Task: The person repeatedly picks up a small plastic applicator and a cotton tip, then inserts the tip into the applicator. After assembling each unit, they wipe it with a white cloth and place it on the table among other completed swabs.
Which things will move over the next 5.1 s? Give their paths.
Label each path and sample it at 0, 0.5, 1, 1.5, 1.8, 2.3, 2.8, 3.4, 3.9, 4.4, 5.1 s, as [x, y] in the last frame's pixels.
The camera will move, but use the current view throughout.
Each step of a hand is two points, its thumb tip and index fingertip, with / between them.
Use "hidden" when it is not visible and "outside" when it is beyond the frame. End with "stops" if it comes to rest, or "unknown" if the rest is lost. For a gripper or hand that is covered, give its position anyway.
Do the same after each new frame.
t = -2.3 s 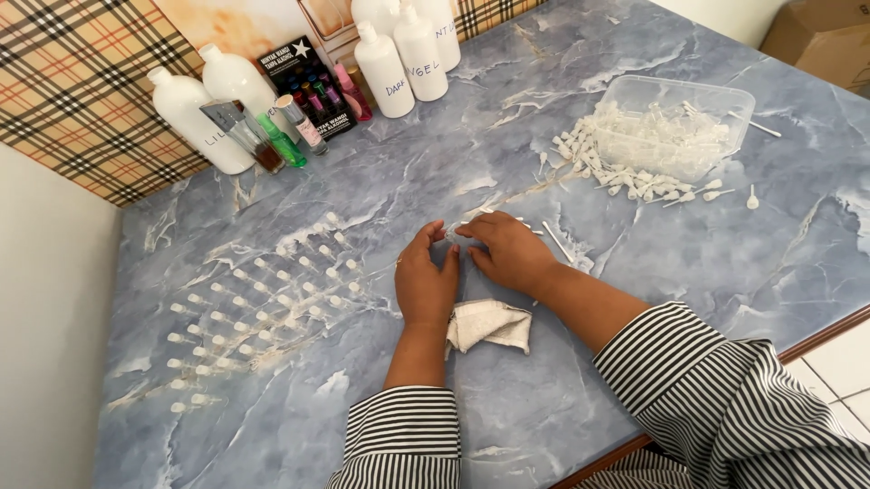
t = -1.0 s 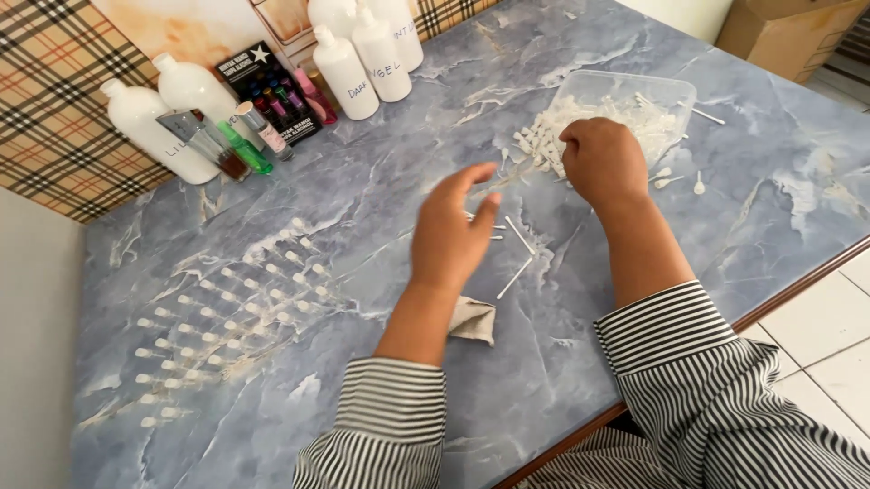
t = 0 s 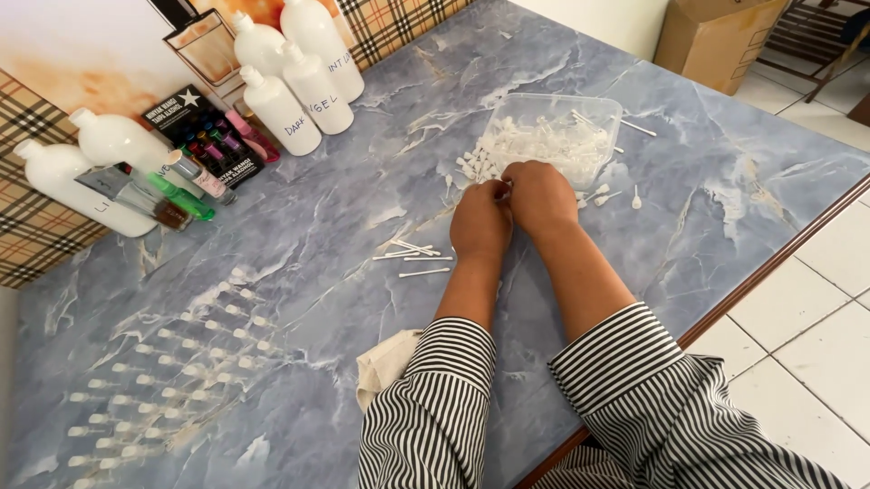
white cloth: [385, 364] [385, 364] [385, 364] [385, 364] [385, 364] [393, 377] [382, 328] [390, 329] [397, 326] [396, 332] [395, 323]
small plastic applicator: hidden hidden [405, 273] [364, 296] [359, 297] [348, 296] [354, 300] hidden hidden hidden hidden
left hand: [506, 202]/[506, 192] [474, 197]/[468, 195] [409, 286]/[403, 279] [361, 312]/[367, 298] [358, 312]/[361, 298] [346, 308]/[351, 294] [350, 307]/[355, 292] [374, 310]/[369, 303] [378, 310]/[371, 302] [368, 310]/[370, 303] [375, 315]/[372, 305]
right hand: [519, 188]/[513, 189] [479, 190]/[471, 183] [410, 268]/[403, 259] [399, 289]/[395, 285] [378, 351]/[374, 333] [374, 370]/[370, 361] [375, 291]/[370, 266] [379, 289]/[380, 287] [387, 287]/[388, 285] [382, 299]/[377, 285] [384, 290]/[375, 263]

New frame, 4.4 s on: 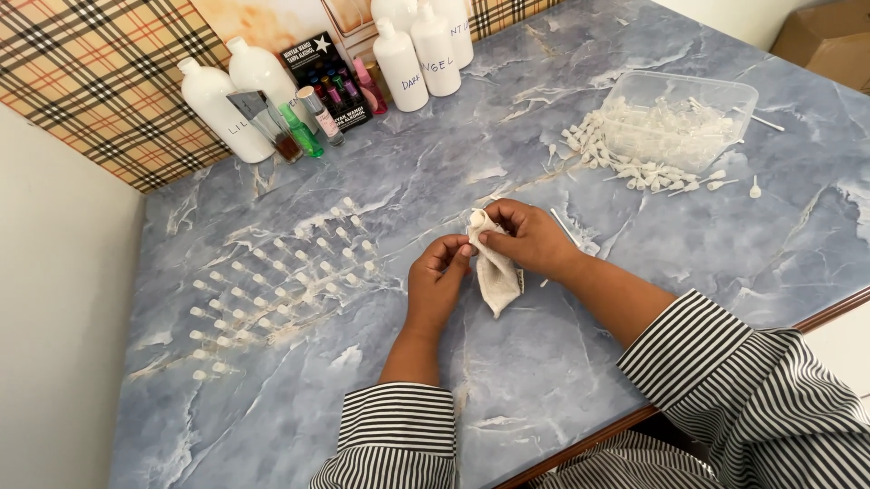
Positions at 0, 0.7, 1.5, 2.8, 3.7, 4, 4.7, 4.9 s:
white cloth: [496, 269] [498, 260] [494, 272] [498, 265] [488, 270] [493, 290] [493, 323] [493, 323]
small plastic applicator: hidden hidden hidden [470, 244] [461, 244] [451, 240] stops
left hand: [470, 246]/[471, 241] [476, 252]/[473, 244] [475, 254]/[463, 241] [475, 252]/[465, 239] [471, 247]/[468, 238] [457, 242]/[454, 234] stops
right hand: [483, 239]/[479, 226] [488, 230]/[484, 204] [483, 245]/[475, 215] [488, 240]/[482, 200] [484, 242]/[475, 214] [481, 262]/[469, 238] [498, 226]/[496, 210] [503, 227]/[505, 222]

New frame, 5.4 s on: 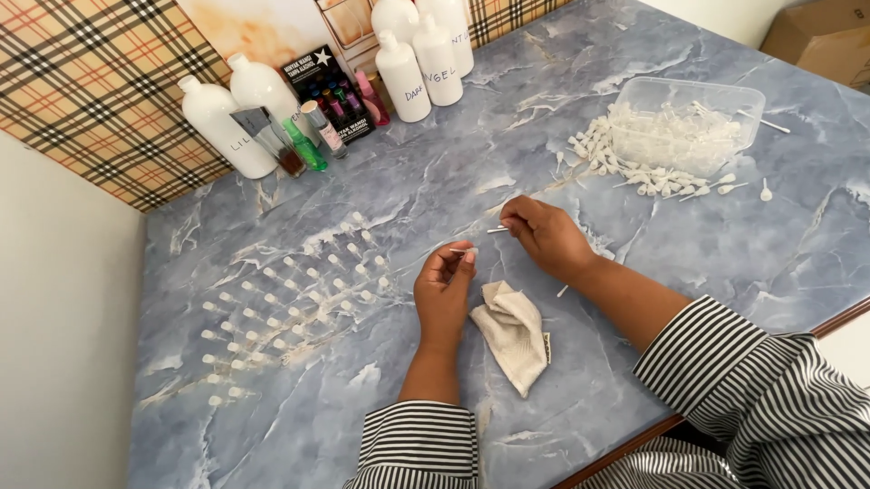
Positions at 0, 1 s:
white cotton swab: [499, 230] [492, 251]
right hand: [504, 220]/[506, 221] [491, 254]/[474, 219]

